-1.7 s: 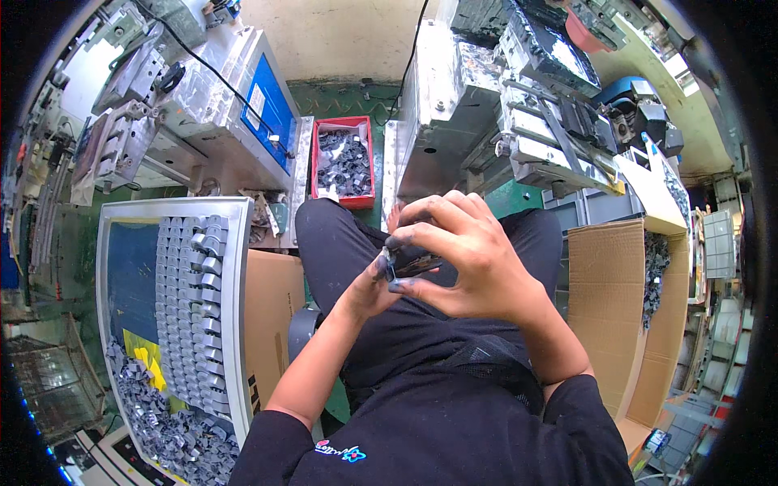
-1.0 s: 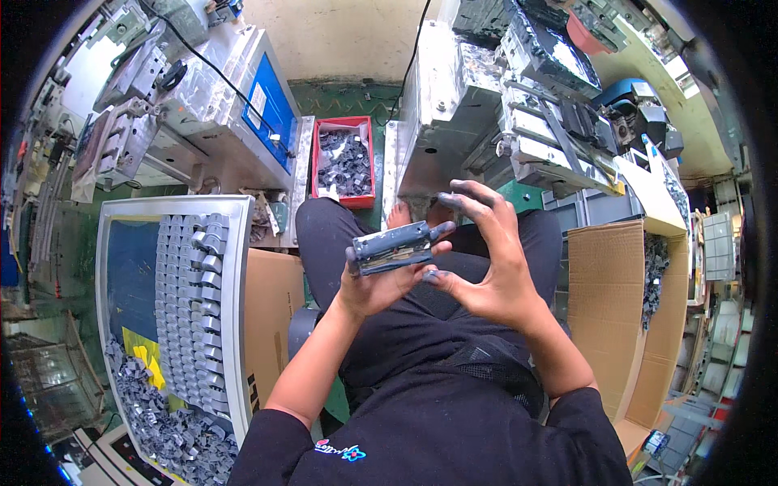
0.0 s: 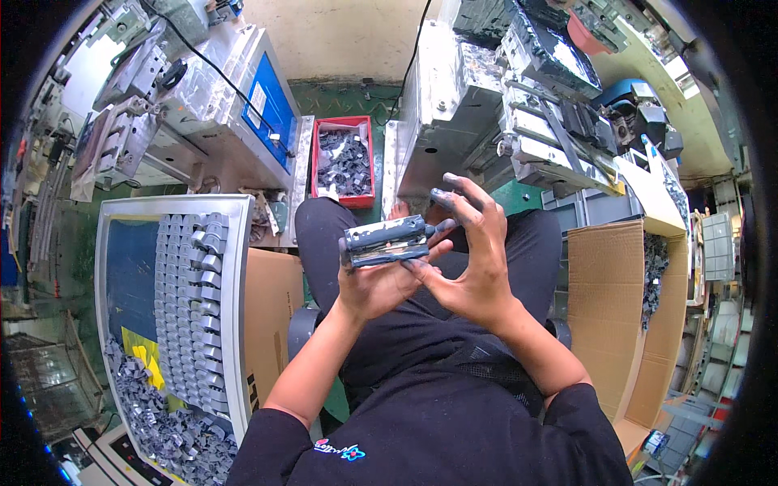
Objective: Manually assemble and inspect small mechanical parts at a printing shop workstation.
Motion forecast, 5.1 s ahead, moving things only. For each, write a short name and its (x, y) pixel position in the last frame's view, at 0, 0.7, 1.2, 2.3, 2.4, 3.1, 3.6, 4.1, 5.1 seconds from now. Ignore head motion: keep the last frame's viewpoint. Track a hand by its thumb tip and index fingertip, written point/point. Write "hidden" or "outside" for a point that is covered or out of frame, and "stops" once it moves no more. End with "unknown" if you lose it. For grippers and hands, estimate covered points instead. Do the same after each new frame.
paint-stained metal blade holder: (385, 242) (378, 230) (385, 232) (389, 244) (375, 253) (372, 253) (367, 263) (368, 259) (380, 261)
thin steel blade strip: (559, 134) (559, 134) (565, 149) (487, 249) (459, 250) (443, 276) (422, 288) (421, 285) (430, 285)
left hand: (345, 245)/(414, 205) (337, 238)/(411, 204) (344, 239)/(417, 204) (353, 278)/(409, 198) (342, 301)/(389, 189) (367, 239)/(372, 172) (365, 237)/(381, 168) (367, 244)/(398, 182) (334, 299)/(402, 233)
right hand: (422, 260)/(447, 193) (585, 212)/(601, 186) (579, 193)/(588, 168) (490, 264)/(502, 258) (463, 281)/(474, 287) (461, 341)/(455, 331) (434, 347)/(425, 341) (421, 342)/(421, 341) (424, 348)/(421, 344)

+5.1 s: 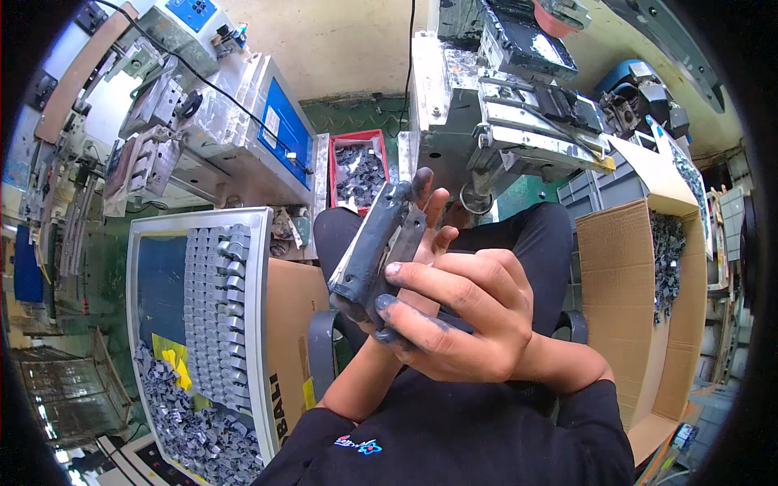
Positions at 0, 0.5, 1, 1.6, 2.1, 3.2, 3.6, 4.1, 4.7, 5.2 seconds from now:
paint-stained metal blade holder: (371, 249) (364, 240) (371, 230) (399, 239) (398, 237) (401, 237) (404, 237) (409, 232) (407, 219) (406, 230)
thin steel blade strip: (400, 258) (386, 266) (385, 261) (410, 270) (409, 268) (414, 266) (416, 261) (418, 257) (413, 249) (408, 264)
left hand: (333, 283)/(390, 224) (330, 246)/(402, 186) (330, 244)/(421, 190) (322, 252)/(435, 189) (326, 261)/(429, 193) (329, 258)/(435, 195) (333, 260)/(435, 194) (341, 259)/(438, 195) (345, 252)/(443, 197) (337, 257)/(453, 207)
right hand: (410, 322)/(397, 311) (392, 330)/(400, 304) (426, 311)/(408, 307) (412, 321)/(398, 317) (411, 322)/(397, 318) (413, 319)/(402, 313) (411, 316)/(402, 303) (415, 314)/(409, 293) (425, 310)/(423, 276) (453, 303)/(452, 276)

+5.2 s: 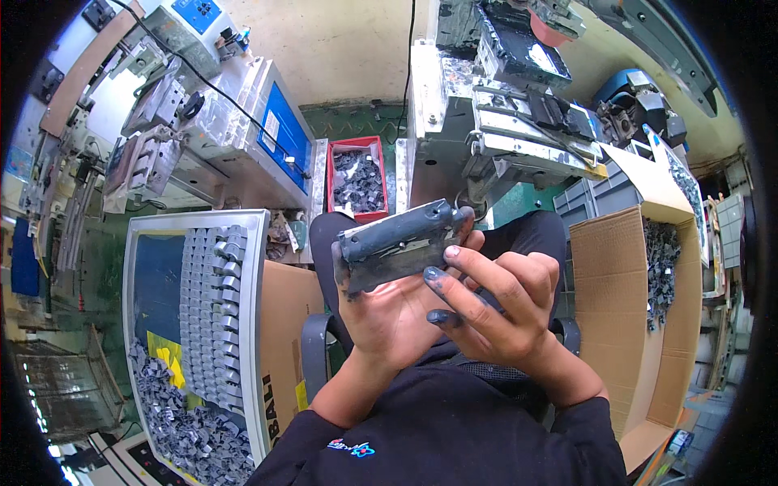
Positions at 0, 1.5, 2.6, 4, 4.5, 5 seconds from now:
paint-stained metal blade holder: (396, 233) (422, 251) (433, 262) (424, 245) stops
thin steel blade strip: (397, 266) (427, 283) (435, 286) (425, 275) (416, 285) (421, 284)
left hand: (329, 258)/(443, 212) (341, 283)/(430, 214) (337, 270)/(418, 213) (346, 256)/(452, 223) (355, 261)/(452, 225) (357, 255)/(440, 216)
right hand: (441, 305)/(440, 279) (436, 334)/(425, 329) (445, 332)/(422, 321) (427, 348)/(464, 300) (484, 309)/(473, 289) (480, 300)/(474, 286)

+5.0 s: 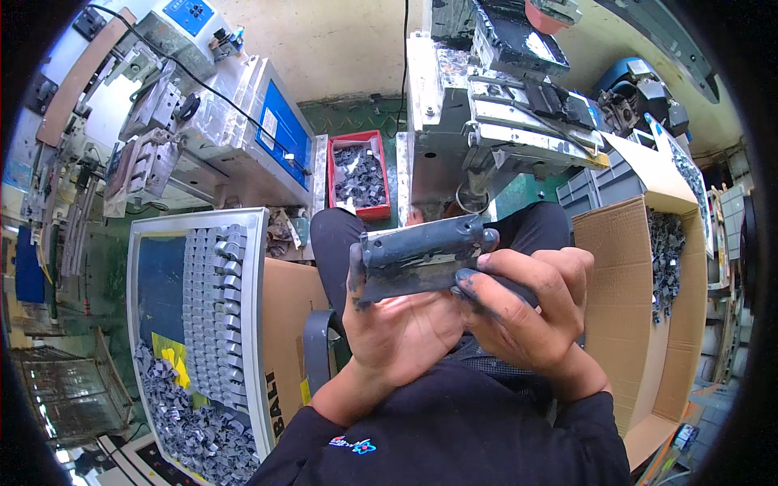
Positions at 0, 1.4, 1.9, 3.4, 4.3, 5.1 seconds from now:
paint-stained metal blade holder: (422, 244) (429, 252) (397, 251) (382, 268) stops
left hand: (350, 251)/(436, 209) (406, 254)/(448, 234) (371, 252)/(403, 233) (328, 263)/(399, 238) (326, 266)/(405, 224) (328, 266)/(401, 218)
right hand: (478, 295)/(471, 281) (461, 265)/(447, 231) (430, 260)/(413, 233) (424, 255)/(405, 235) (419, 257)/(408, 236) (426, 251)/(421, 232)

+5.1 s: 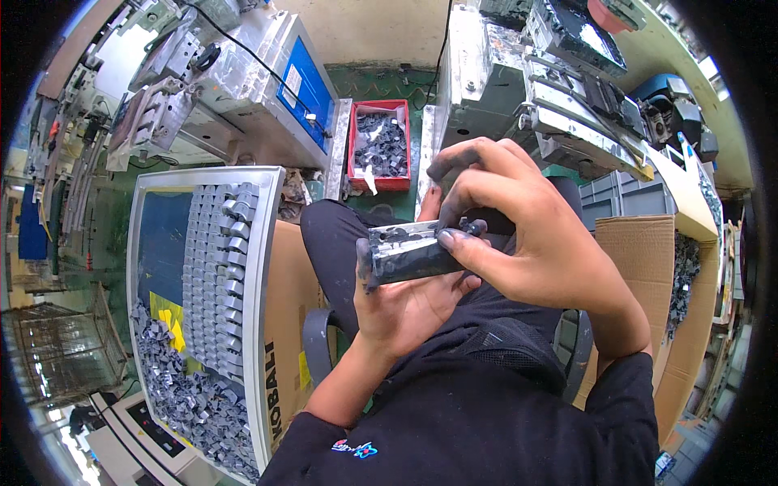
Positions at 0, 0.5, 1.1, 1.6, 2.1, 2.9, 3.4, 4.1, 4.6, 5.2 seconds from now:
paint-stained metal blade holder: (415, 252) (415, 252) (410, 264) (401, 268) (401, 268) (394, 274) (399, 273) (410, 270) (389, 212) (342, 214)
thin steel blade strip: hidden hidden hidden hidden hidden hidden hidden hidden (392, 232) (346, 229)
left hand: (353, 240)/(437, 194) (340, 247)/(430, 196) (305, 287)/(422, 228) unknown
right hand: (468, 238)/(467, 215) (457, 276)/(446, 233) (444, 299)/(431, 262) (428, 300)/(425, 262) (433, 302)/(427, 257) (480, 297)/(475, 256) (489, 285)/(487, 257) (492, 286)/(493, 252) (499, 243)/(518, 204) (436, 161)/(433, 159)

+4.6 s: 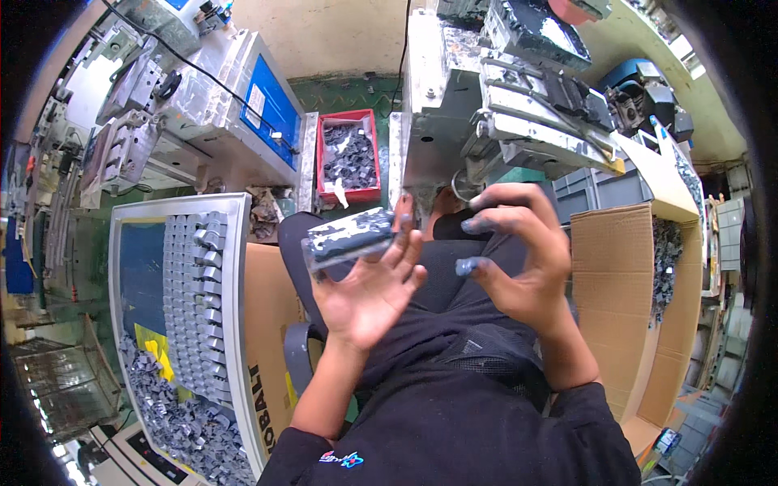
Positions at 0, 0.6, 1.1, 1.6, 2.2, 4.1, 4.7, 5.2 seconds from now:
paint-stained metal blade holder: (349, 236) (308, 237) (299, 241) (291, 256) (280, 254) (359, 214) (350, 112) (307, 69)
thin steel blade strip: (354, 255) (313, 252) hidden hidden hidden (367, 230) (384, 132) (364, 83)
left hand: (307, 252)/(387, 232) (275, 249)/(333, 214) (260, 256)/(324, 214) (308, 250)/(310, 235) (287, 254)/(300, 237) (320, 227)/(391, 200) (288, 165)/(396, 67) (238, 150)/(363, 10)
right hand: (459, 261)/(476, 219) (400, 173)/(397, 171) (319, 194)/(321, 185) (275, 210)/(270, 205) (283, 204)/(286, 205) (465, 218)/(459, 196) (508, 183)/(534, 133) (399, 109)/(380, 23)

